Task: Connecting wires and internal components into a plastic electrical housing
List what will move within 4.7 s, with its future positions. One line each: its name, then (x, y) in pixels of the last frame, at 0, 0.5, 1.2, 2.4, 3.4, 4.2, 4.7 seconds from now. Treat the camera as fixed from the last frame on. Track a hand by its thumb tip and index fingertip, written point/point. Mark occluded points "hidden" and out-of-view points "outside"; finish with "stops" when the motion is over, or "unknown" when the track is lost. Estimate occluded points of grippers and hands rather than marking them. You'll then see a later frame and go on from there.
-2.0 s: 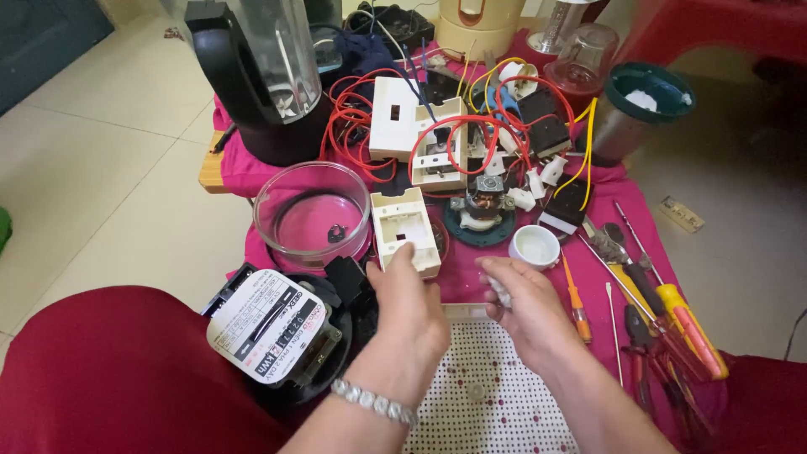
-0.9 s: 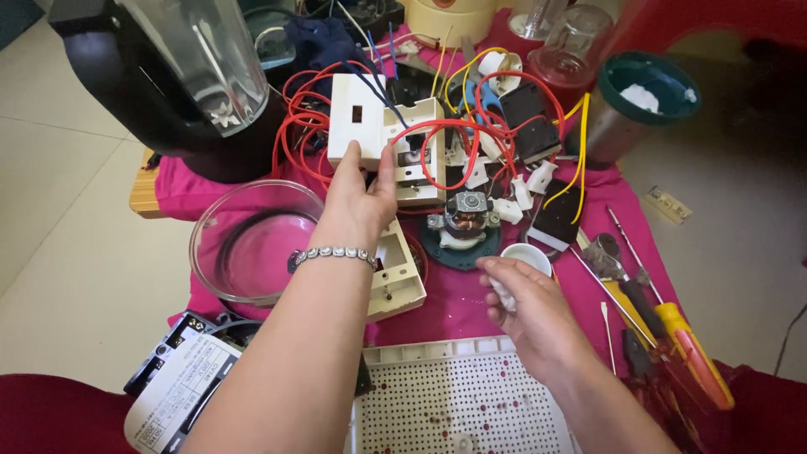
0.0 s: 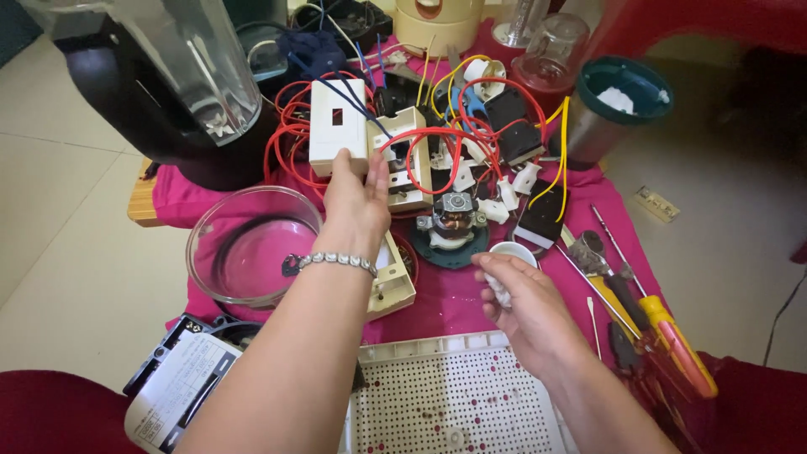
cream electrical box with white windowed cover: (338, 125) (319, 165) (451, 443) outside outside outside outside
small white cleaning wad: (498, 289) (504, 306) (587, 382) (533, 444) outside outside outside
left hand: (340, 151)/(354, 158) (332, 204)/(339, 210) (409, 438)/(405, 428) outside/(419, 431) outside outside outside
right hand: (485, 261)/(473, 260) (496, 278)/(483, 279) (594, 388)/(601, 358) outside/(529, 429) outside outside outside

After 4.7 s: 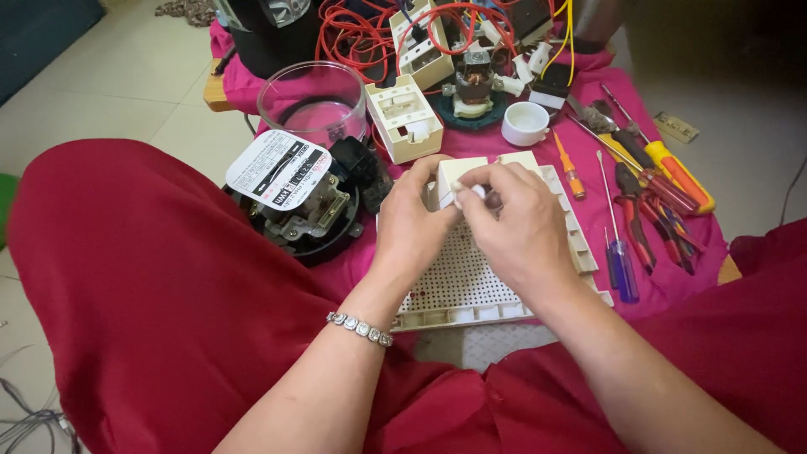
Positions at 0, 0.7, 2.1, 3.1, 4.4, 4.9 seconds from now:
cream electrical box with white windowed cover: (462, 180) (457, 179) (477, 195) (466, 195) (450, 205) (468, 194)
small white cleaning wad: (468, 193) (475, 186) (530, 163) (516, 200) (438, 171) (498, 166)
left hand: (467, 207)/(451, 163) (466, 206)/(445, 162) (474, 214)/(436, 158) (450, 180)/(420, 170) (431, 167)/(439, 165) (432, 166)/(434, 166)
right hand: (465, 195)/(464, 184) (469, 189)/(468, 178) (532, 172)/(531, 162) (514, 210)/(515, 197) (445, 187)/(441, 171) (499, 189)/(502, 161)

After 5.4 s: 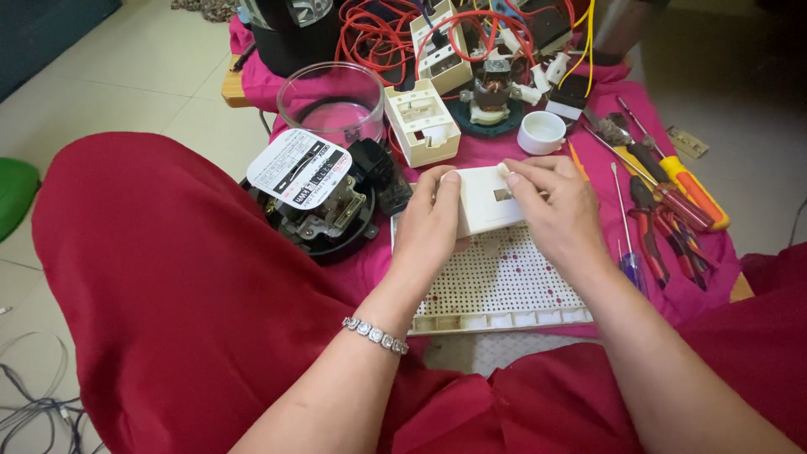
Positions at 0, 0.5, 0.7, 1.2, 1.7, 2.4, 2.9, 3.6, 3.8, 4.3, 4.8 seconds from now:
cream electrical box with white windowed cover: (487, 199) (495, 199) (491, 199) (494, 200) (496, 195) (484, 174) (484, 147) (492, 190) (479, 189) (474, 187) (487, 197)
small white cleaning wad: (504, 170) (512, 174) (508, 167) (517, 171) hidden hidden (546, 140) (541, 153) (514, 154) (476, 196) (476, 185)
left hand: (455, 173)/(455, 171) (463, 172)/(462, 169) (463, 172)/(461, 169) (463, 172)/(463, 167) (495, 190)/(462, 168) (506, 216)/(461, 146) (494, 195)/(428, 138) (502, 235)/(453, 182) (500, 219)/(449, 180) (520, 228)/(460, 162) (521, 235)/(478, 150)
right hand: (513, 180)/(506, 161) (521, 182)/(521, 171) (506, 179)/(516, 170) (521, 173)/(519, 174) (530, 182)/(532, 165) (470, 193)/(464, 172) (549, 158)/(553, 129) (542, 160)/(541, 143) (514, 164)/(518, 138) (490, 204)/(482, 185) (491, 193)/(487, 180)

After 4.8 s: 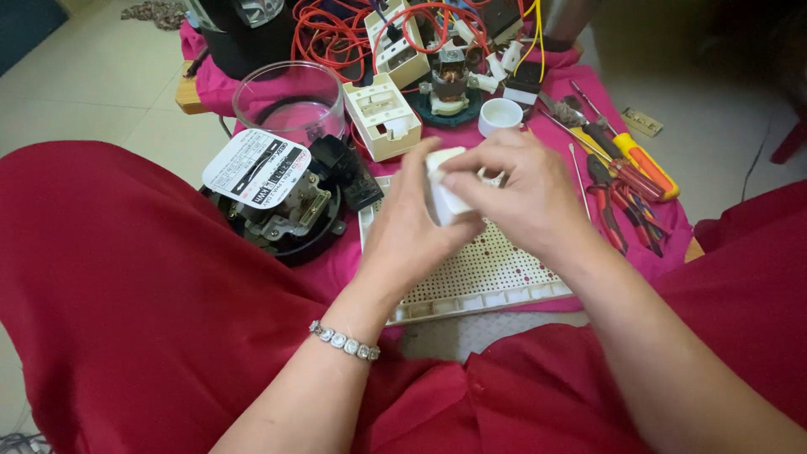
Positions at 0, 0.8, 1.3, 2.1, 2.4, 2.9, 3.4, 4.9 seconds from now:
cream electrical box with white windowed cover: (450, 187) (466, 193) (471, 187) (439, 163) (446, 172) (419, 162) (414, 163) (450, 173)
small white cleaning wad: (439, 175) (450, 156) (470, 137) (453, 157) (454, 158) (420, 176) (413, 184) (448, 156)
left hand: (485, 222)/(438, 140) (495, 235)/(457, 151) (490, 228)/(458, 137) (460, 205)/(412, 120) (463, 216)/(424, 130) (441, 195)/(394, 124) (447, 193)/(389, 132) (461, 215)/(435, 121)
right hand: (454, 183)/(449, 169) (462, 163)/(462, 149) (477, 147)/(475, 135) (466, 165)/(459, 156) (467, 167)/(461, 157) (435, 188)/(428, 173) (425, 189)/(419, 178) (464, 167)/(458, 146)

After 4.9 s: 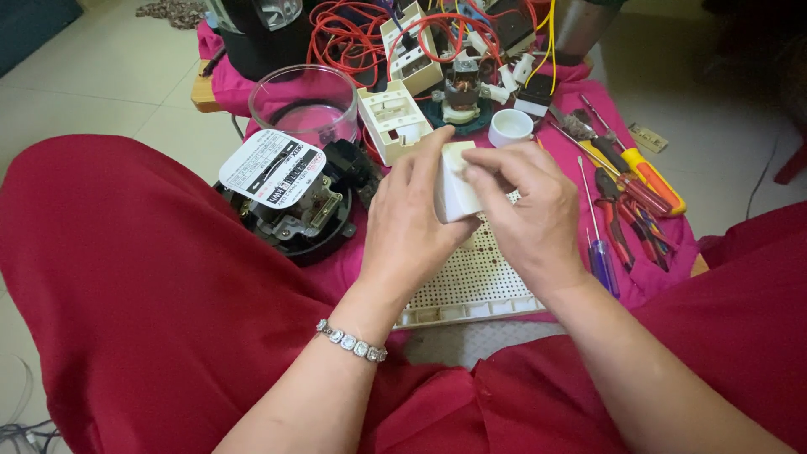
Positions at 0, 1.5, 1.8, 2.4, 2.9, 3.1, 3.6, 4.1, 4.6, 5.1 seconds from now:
cream electrical box with white windowed cover: (459, 182) (461, 183) (459, 184) (450, 182) (461, 196) (431, 203) (471, 187) (457, 199) (473, 201) (452, 181)
small white cleaning wad: (459, 165) (470, 170) (472, 172) (476, 176) (496, 165) (430, 204) (421, 213) (453, 190) (509, 156) (443, 197)
left hand: (469, 224)/(447, 130) (481, 227)/(447, 135) (488, 225)/(445, 138) (481, 222)/(431, 135) (443, 158)/(404, 179) (397, 150)/(407, 180) (411, 169)/(412, 193) (431, 189)/(432, 192) (433, 195)/(434, 196) (414, 188)/(413, 188)
right hand: (474, 177)/(468, 156) (479, 180)/(478, 168) (475, 182)/(474, 172) (486, 175)/(475, 164) (505, 162)/(503, 148) (437, 209)/(430, 190) (420, 216)/(420, 207) (456, 196)/(458, 188) (512, 165)/(518, 157) (444, 204)/(448, 193)

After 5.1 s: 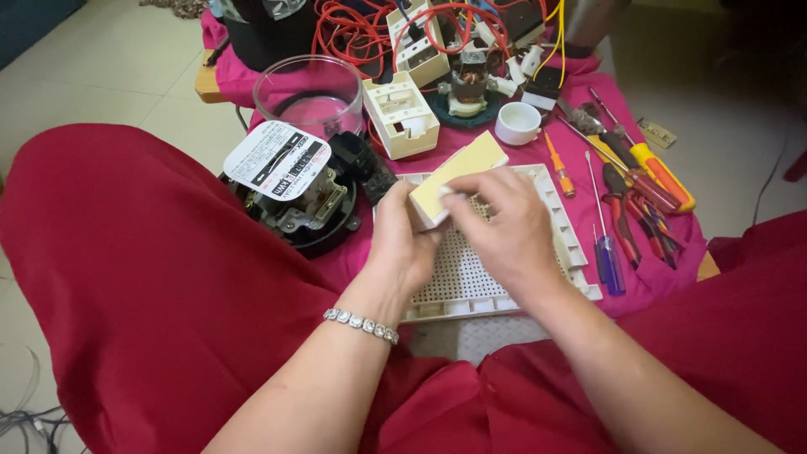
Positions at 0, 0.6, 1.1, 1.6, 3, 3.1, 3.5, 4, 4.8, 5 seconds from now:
cream electrical box with white windowed cover: (455, 177) (483, 194) (421, 174) (425, 170) (421, 162) (421, 164) (422, 161) stops
small white cleaning wad: (446, 193) (531, 151) (476, 181) (481, 181) (474, 176) (478, 175) (469, 182) (460, 186) (482, 172) (478, 175)
left hand: (417, 184)/(416, 184) (445, 161)/(425, 172) (407, 145)/(384, 173) (419, 162)/(396, 170) (409, 155)/(403, 165) (411, 155)/(402, 164) (410, 154)/(403, 163) (407, 152)/(396, 160) stops
right hand: (447, 200)/(451, 190) (539, 156)/(533, 147) (471, 182)/(480, 161) (480, 179)/(488, 162) (470, 181)/(484, 161) (472, 179)/(487, 163) (468, 186)/(476, 175) (462, 193)/(467, 182) (491, 171)/(494, 158) (487, 175)/(489, 164)

